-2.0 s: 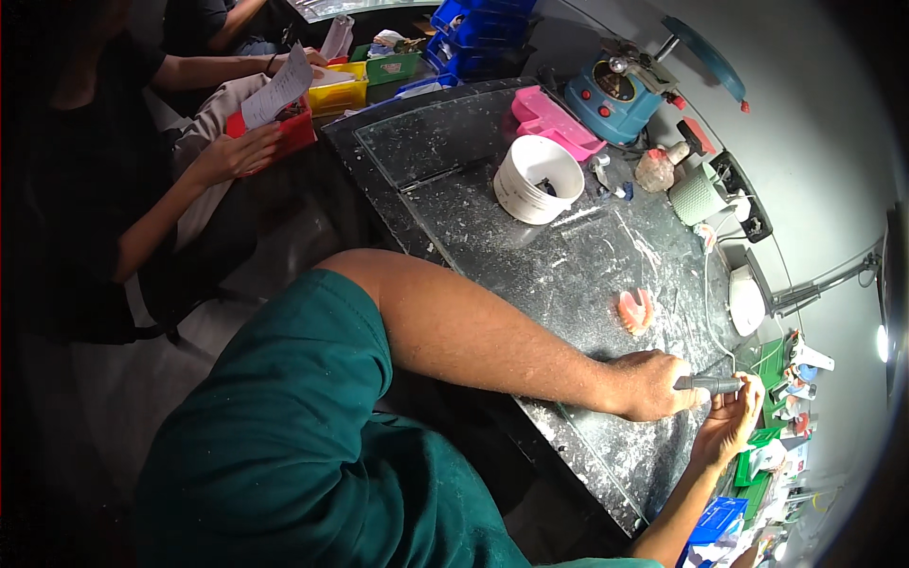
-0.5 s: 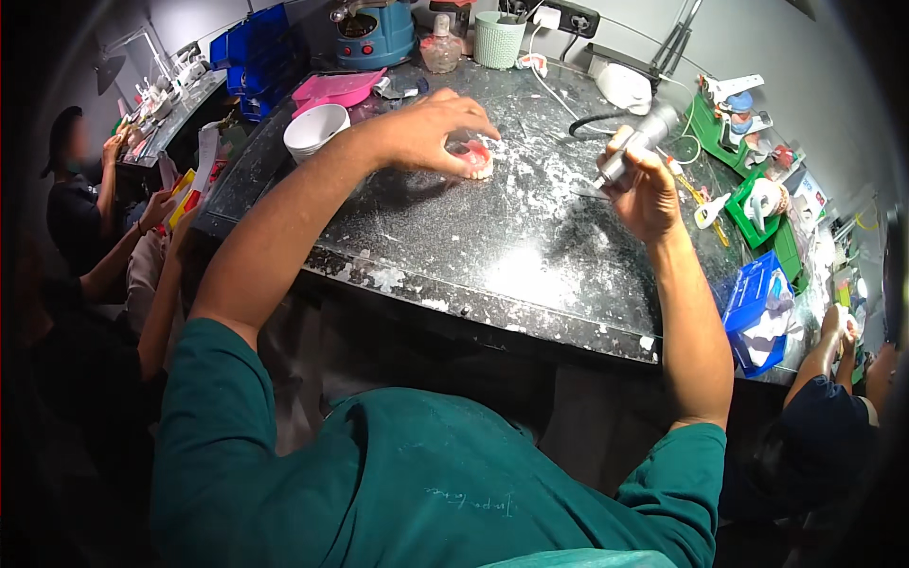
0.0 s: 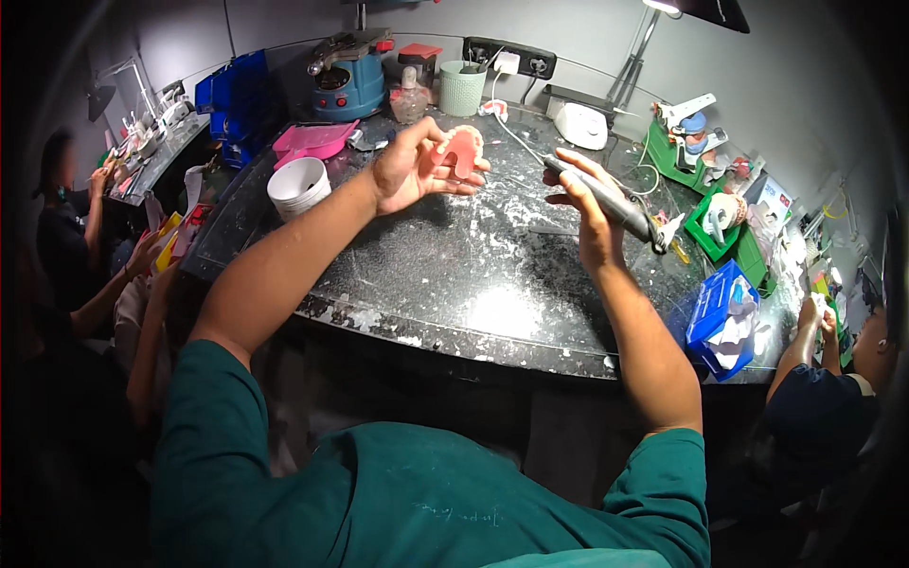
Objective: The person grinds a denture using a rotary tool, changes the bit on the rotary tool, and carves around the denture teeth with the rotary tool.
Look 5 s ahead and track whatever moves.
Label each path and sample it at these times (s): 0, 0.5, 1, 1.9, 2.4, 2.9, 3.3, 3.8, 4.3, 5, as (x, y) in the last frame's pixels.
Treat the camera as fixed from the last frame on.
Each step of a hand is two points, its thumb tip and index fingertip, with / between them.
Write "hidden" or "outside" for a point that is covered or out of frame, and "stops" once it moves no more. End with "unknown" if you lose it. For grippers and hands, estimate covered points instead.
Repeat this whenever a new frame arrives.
pink denture with white teeth: (462, 149) (460, 163) (483, 167) (492, 178) (489, 177) (493, 177) stops
dark gray rotary tool handpiece: (606, 197) (601, 220) (590, 181) (564, 208) stops
left hand: (446, 135)/(479, 145) (461, 151)/(487, 154) (484, 169)/(491, 157) (490, 220)/(486, 169) (495, 220)/(484, 185) (492, 218)/(484, 185) (496, 219)/(485, 183) (494, 221)/(485, 183) (494, 226)/(486, 185) (494, 229)/(483, 184)
right hand: (567, 177)/(563, 152) (551, 193)/(561, 169) (550, 152)/(552, 131) (532, 210)/(556, 173) (531, 210)/(551, 179) (532, 209)/(552, 177) (536, 201)/(556, 176) stops

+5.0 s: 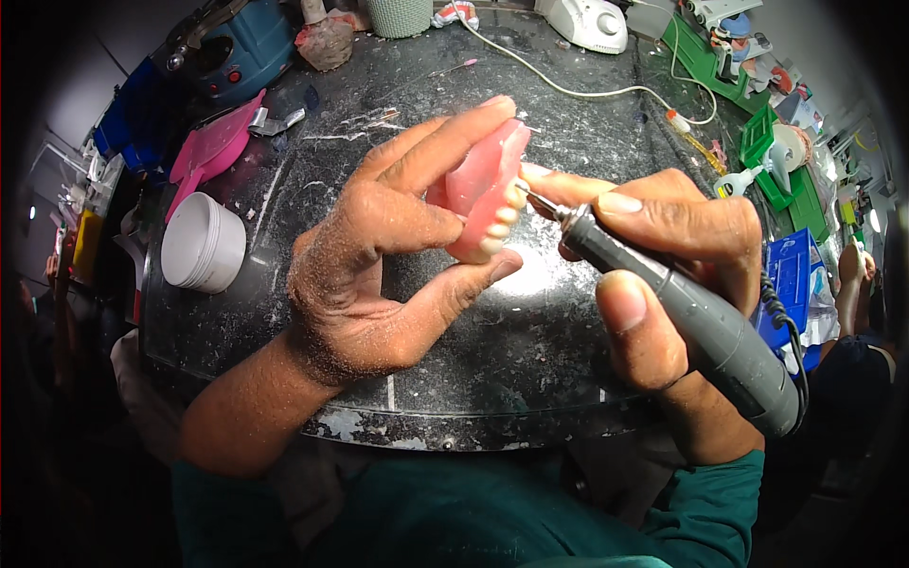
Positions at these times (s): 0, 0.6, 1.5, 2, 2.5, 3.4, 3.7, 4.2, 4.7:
pink denture with white teeth: (487, 190) (485, 190) (479, 194) (449, 177) (469, 187) hidden hidden hidden (480, 188)
dark gray rotary tool handpiece: (689, 311) (687, 311) (679, 312) (691, 336) (684, 324) (677, 310) stops
left hand: (500, 274)/(462, 221) (497, 272)/(462, 219) (497, 272)/(466, 217) (471, 242)/(423, 196) (489, 247)/(455, 198) unknown

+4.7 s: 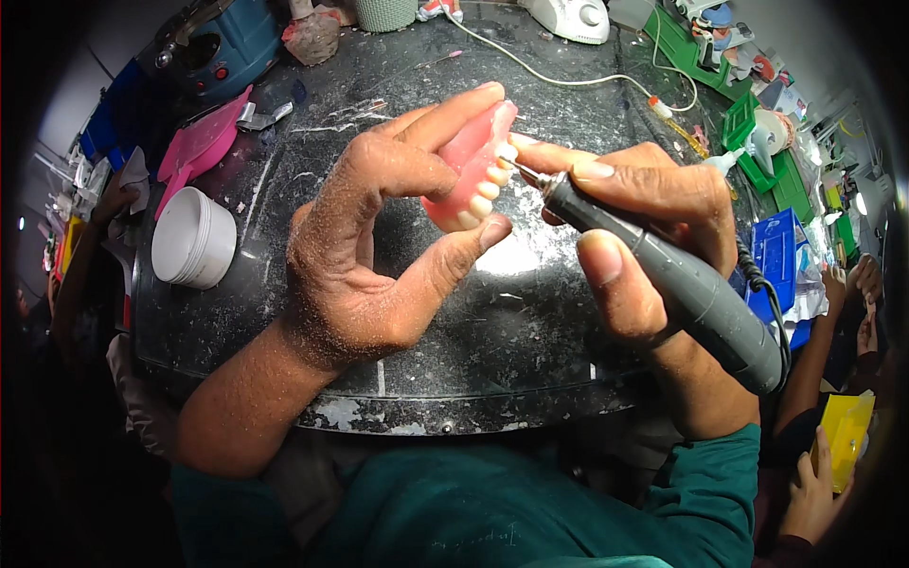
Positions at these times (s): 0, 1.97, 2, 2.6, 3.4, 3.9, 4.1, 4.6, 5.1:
pink denture with white teeth: (473, 166) (480, 166) (481, 166) (479, 167) (482, 165) (470, 172) (458, 194) (489, 190) (479, 194)
dark gray rotary tool handpiece: (669, 273) (677, 277) (676, 277) (677, 277) (676, 281) (692, 268) (637, 279) (658, 264) (656, 264)
left hand: (491, 230)/(462, 176) (489, 237)/(468, 188) (489, 237)/(468, 188) (489, 236)/(474, 190) (489, 238)/(468, 191) (508, 245)/(458, 132) (500, 243)/(466, 104) (482, 219)/(467, 159) (468, 221)/(451, 160)
right hand: (581, 253)/(605, 164) (594, 258)/(618, 169) (594, 257)/(617, 171) (595, 254)/(621, 171) (590, 270)/(612, 178) (636, 240)/(629, 134) (520, 249)/(585, 160) (525, 213)/(607, 147) (520, 223)/(608, 154)

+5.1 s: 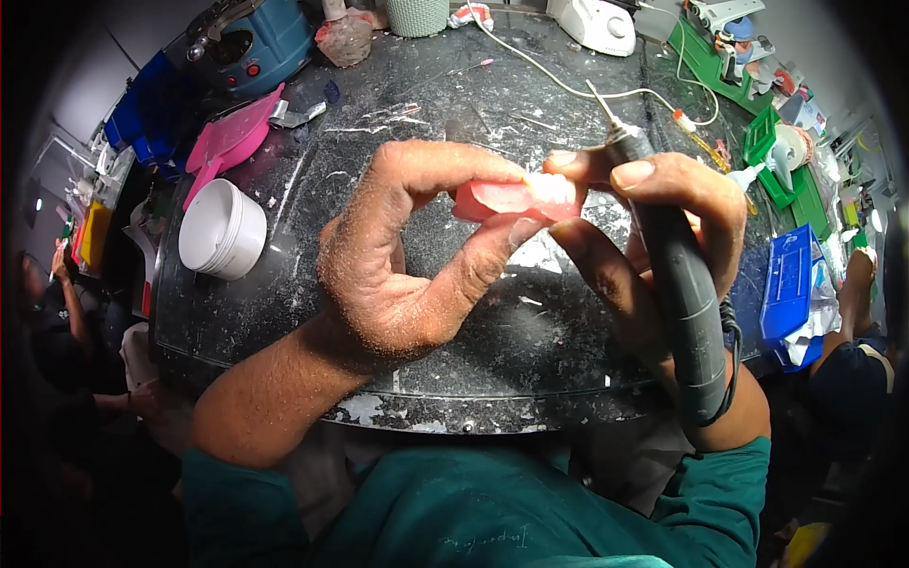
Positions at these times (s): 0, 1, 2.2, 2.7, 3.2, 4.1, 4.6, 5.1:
pink denture with white teeth: (517, 199) (478, 195) (478, 217) (480, 216) (480, 213) (494, 164) (501, 183) (500, 200)
dark gray rotary tool handpiece: (680, 273) (663, 309) (638, 347) (640, 347) (639, 345) (668, 331) (671, 309) (683, 308)
left hand: (505, 225)/(492, 165) (479, 212)/(505, 104) (482, 273)/(518, 106) (482, 273)/(518, 108) (482, 272)/(518, 108) (508, 210)/(493, 79) (510, 237)/(514, 103) (501, 246)/(524, 128)
right hand: (553, 229)/(640, 166) (564, 312)/(591, 197) (570, 341)/(602, 263) (570, 342)/(602, 261) (566, 337)/(599, 259) (588, 327)/(626, 230) (604, 314)/(630, 216) (624, 317)/(627, 225)

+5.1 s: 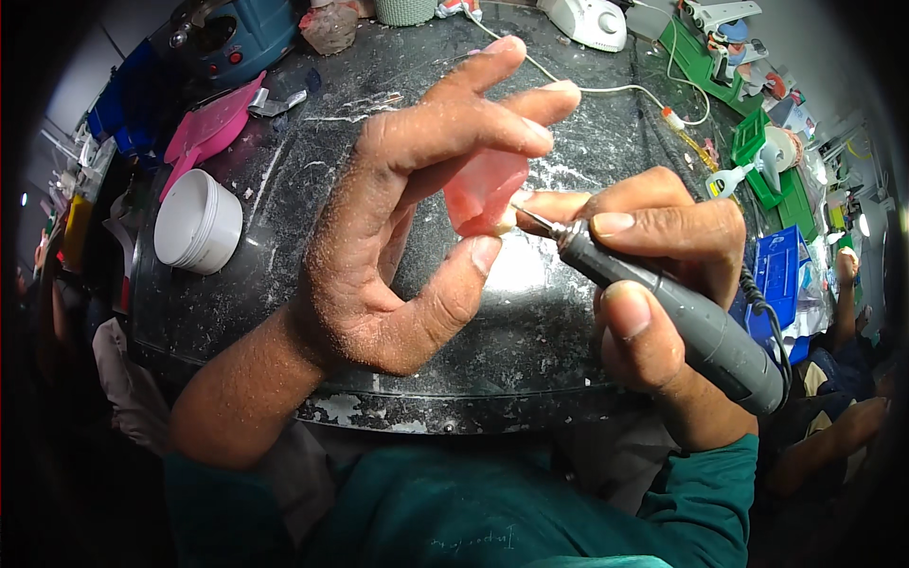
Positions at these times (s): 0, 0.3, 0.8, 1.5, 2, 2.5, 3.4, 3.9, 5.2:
pink denture with white teeth: (486, 192) (487, 196) (485, 196) (487, 195) (488, 194) (487, 192) (487, 185) (484, 186) (496, 176)
dark gray rotary tool handpiece: (679, 310) (682, 310) (679, 312) (682, 307) (684, 310) (684, 308) (685, 309) (684, 309) (652, 335)
left hand: (486, 240)/(515, 115) (483, 244)/(527, 127) (483, 242)/(531, 132) (482, 241)/(528, 132) (481, 238)/(531, 128) (480, 234)/(532, 131) (491, 233)/(520, 109) (493, 232)/(518, 109) (491, 218)/(526, 105)
right hand: (617, 319)/(621, 221) (618, 323)/(621, 225) (621, 323)/(620, 226) (623, 316)/(618, 222) (625, 323)/(621, 225) (628, 313)/(620, 219) (625, 313)/(623, 216) (624, 322)/(621, 219) (578, 348)/(619, 243)

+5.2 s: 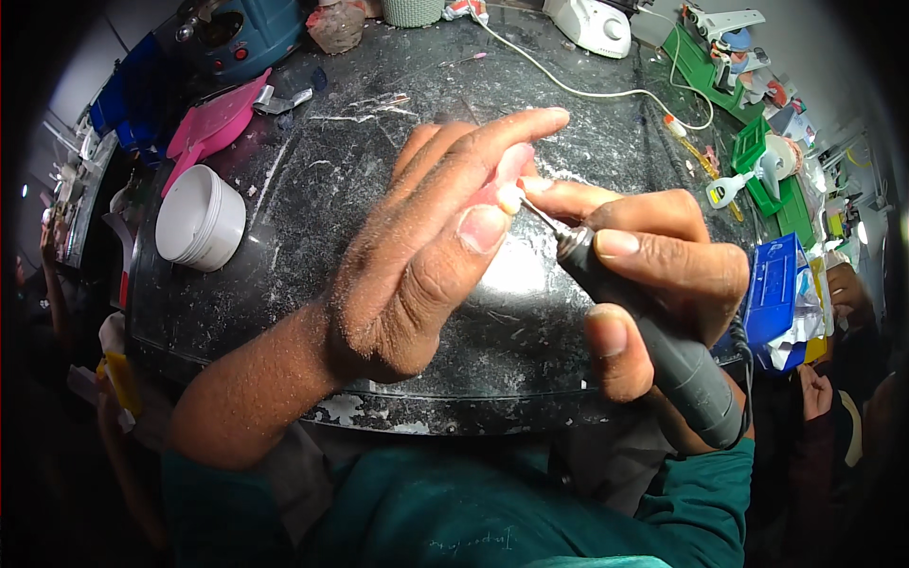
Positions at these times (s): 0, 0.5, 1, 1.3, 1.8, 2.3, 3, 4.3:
pink denture with white teeth: (506, 180) (496, 212) (492, 207) (492, 208) (495, 205) (495, 204) (495, 203) hidden
left hand: (502, 221)/(534, 110) (507, 276)/(529, 110) (503, 270)/(528, 108) stops

